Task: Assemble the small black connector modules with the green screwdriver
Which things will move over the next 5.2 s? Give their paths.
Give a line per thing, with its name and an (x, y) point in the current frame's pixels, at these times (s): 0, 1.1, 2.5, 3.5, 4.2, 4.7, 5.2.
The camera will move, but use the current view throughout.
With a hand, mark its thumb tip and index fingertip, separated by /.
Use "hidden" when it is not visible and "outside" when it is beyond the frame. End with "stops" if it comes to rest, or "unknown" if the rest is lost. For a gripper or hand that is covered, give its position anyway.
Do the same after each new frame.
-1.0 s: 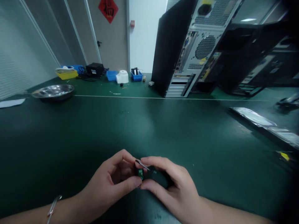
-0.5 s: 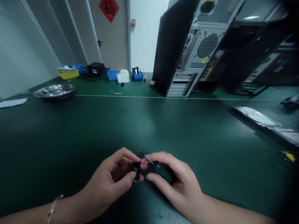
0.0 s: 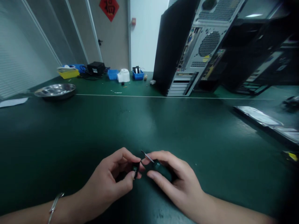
green-handled screwdriver: (158, 166) (154, 169) (153, 169) (153, 170) (156, 165) (155, 164) (153, 169)
black connector housing: (135, 169) (129, 161) (138, 166) (128, 163) (129, 157) (133, 171) (132, 186)
small black module with green circuit board: (135, 169) (132, 162) (138, 169) (132, 164) (132, 158) (139, 168) (145, 178)
left hand: (136, 173)/(139, 166) (134, 165)/(140, 159) (137, 171)/(139, 158) (132, 167)/(136, 161) (131, 160)/(133, 156) (136, 183)/(149, 187) (148, 207)/(137, 180)
right hand: (149, 172)/(145, 160) (149, 173)/(138, 163) (148, 174)/(138, 164) (149, 175)/(138, 164) (151, 170)/(141, 160) (150, 169)/(141, 159) (149, 186)/(137, 159)

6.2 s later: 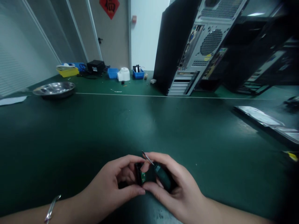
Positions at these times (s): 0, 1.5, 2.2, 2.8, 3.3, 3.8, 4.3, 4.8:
black connector housing: (138, 174) (139, 173) (133, 159) (130, 162) (131, 158) (137, 160) (127, 156) (129, 161)
small black module with green circuit board: (145, 177) (139, 179) (132, 159) (131, 162) (130, 158) (136, 165) (130, 155) (133, 162)
left hand: (146, 190)/(148, 169) (142, 179)/(148, 169) (133, 159)/(141, 153) (134, 165)/(141, 159) (135, 161)/(140, 154) (136, 164)/(139, 153) (132, 159)/(130, 147) (130, 164)/(133, 161)
right hand: (146, 184)/(142, 158) (152, 177)/(146, 158) (150, 173)/(138, 160) (150, 176)/(137, 163) (150, 174)/(139, 162) (150, 175)/(139, 164) (152, 174)/(139, 159) (151, 177)/(138, 165)

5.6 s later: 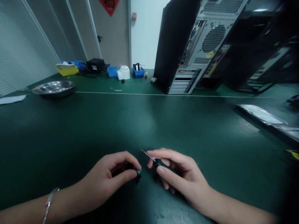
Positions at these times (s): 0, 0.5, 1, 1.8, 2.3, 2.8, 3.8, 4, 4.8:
green-handled screwdriver: (159, 164) (155, 167) (153, 174) (159, 167) (157, 168) (158, 171) (155, 168) (155, 168) (155, 172)
black connector housing: (135, 173) (133, 182) (134, 188) (141, 170) (140, 170) (140, 172) (131, 156) (131, 156) (130, 162)
small black module with green circuit board: (139, 172) (142, 176) (145, 179) (149, 170) (146, 172) (142, 173) (130, 157) (130, 158) (131, 162)
left hand: (135, 171)/(140, 171) (138, 185)/(146, 181) (146, 198)/(136, 179) (144, 182)/(147, 162) (145, 181)/(146, 166) (144, 175)/(145, 169) (132, 161)/(138, 151) (131, 160)/(139, 152) (132, 164)/(141, 158)
right hand: (157, 169)/(147, 155) (152, 172)/(141, 159) (151, 188)/(138, 169) (150, 178)/(147, 153) (150, 179)/(146, 155) (150, 180)/(145, 158) (154, 173)/(141, 163) (153, 173)/(141, 163) (153, 176)/(141, 169)

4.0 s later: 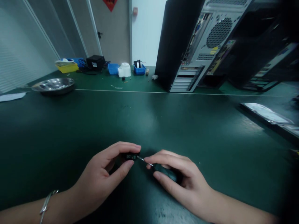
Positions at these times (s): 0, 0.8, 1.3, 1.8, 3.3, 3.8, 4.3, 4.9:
black connector housing: (132, 155) (131, 161) (135, 163) (134, 153) (135, 163) (131, 156) (137, 179) (132, 183)
small black module with green circuit board: (131, 157) (132, 161) (133, 163) (133, 156) (137, 163) (131, 153) (142, 179) (152, 180)
left hand: (132, 159)/(140, 151) (133, 163)/(142, 157) (137, 165)/(145, 160) (129, 149)/(137, 146) (136, 165)/(140, 158) (131, 155)/(134, 150) (137, 180)/(151, 174) (144, 202)/(141, 179)
right hand: (155, 173)/(142, 163) (155, 176)/(142, 169) (154, 178)/(141, 170) (155, 170)/(143, 161) (153, 174)/(142, 166) (155, 171)/(145, 161) (156, 166)/(146, 156) (154, 190)/(141, 158)

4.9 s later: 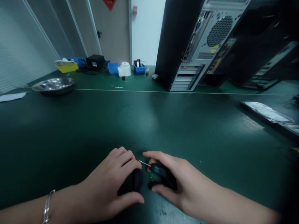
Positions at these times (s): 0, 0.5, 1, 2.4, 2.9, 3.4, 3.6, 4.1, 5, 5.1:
green-handled screwdriver: (156, 169) (159, 161) (164, 159) (169, 175) (165, 177) (164, 163) (164, 161) (165, 159) (163, 158) (161, 160)
black connector housing: (134, 181) (135, 173) (136, 157) (142, 175) (143, 176) (146, 170) (145, 172) (146, 177) (141, 171) (140, 166)
small black module with green circuit board: (153, 179) (153, 170) (153, 163) (151, 183) (150, 181) (145, 176) (142, 178) (143, 182) (139, 176) (138, 170)
left hand: (146, 200)/(143, 177) (142, 180)/(148, 167) (132, 153)/(137, 152) (151, 188)/(143, 172) (148, 189)/(153, 177) (149, 183)/(158, 178) (146, 182)/(158, 181) (147, 184)/(154, 185) (140, 181)/(146, 177) (140, 172)/(146, 169)
right hand: (156, 188)/(142, 156) (156, 168)/(146, 155) (160, 165)/(156, 160) (155, 180)/(155, 174) (150, 187)/(151, 176) (150, 173)/(153, 165) (154, 166)/(154, 162) (154, 164)/(154, 159) (155, 161)/(152, 159) (156, 162)/(150, 160)

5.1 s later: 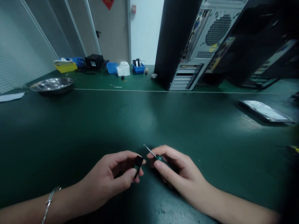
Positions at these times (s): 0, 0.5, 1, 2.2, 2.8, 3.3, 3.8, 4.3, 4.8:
green-handled screwdriver: (159, 159) (156, 167) (156, 166) (158, 165) (158, 166) (157, 168) (157, 168) (157, 169) (160, 162)
black connector housing: (138, 165) (136, 156) (133, 157) (131, 152) (131, 155) (133, 158) (135, 160) (134, 162) (134, 162)
small black module with green circuit board: (136, 169) (134, 160) (133, 159) hidden hidden (135, 162) (134, 162) (135, 163) (133, 161)
left hand: (138, 171)/(144, 168) (135, 159)/(143, 151) (135, 162)/(140, 153) (134, 157)/(137, 149) (135, 160)/(136, 154) (135, 166)/(138, 149) (131, 164)/(146, 150) (136, 166)/(145, 159) (135, 163)/(139, 159)
right hand: (153, 161)/(148, 159) (153, 170)/(140, 163) (152, 171)/(141, 162) (152, 169)/(143, 159) (154, 171)/(143, 160) (154, 173)/(141, 163) (153, 172)/(141, 163) (153, 174)/(140, 166) (155, 164)/(146, 156)

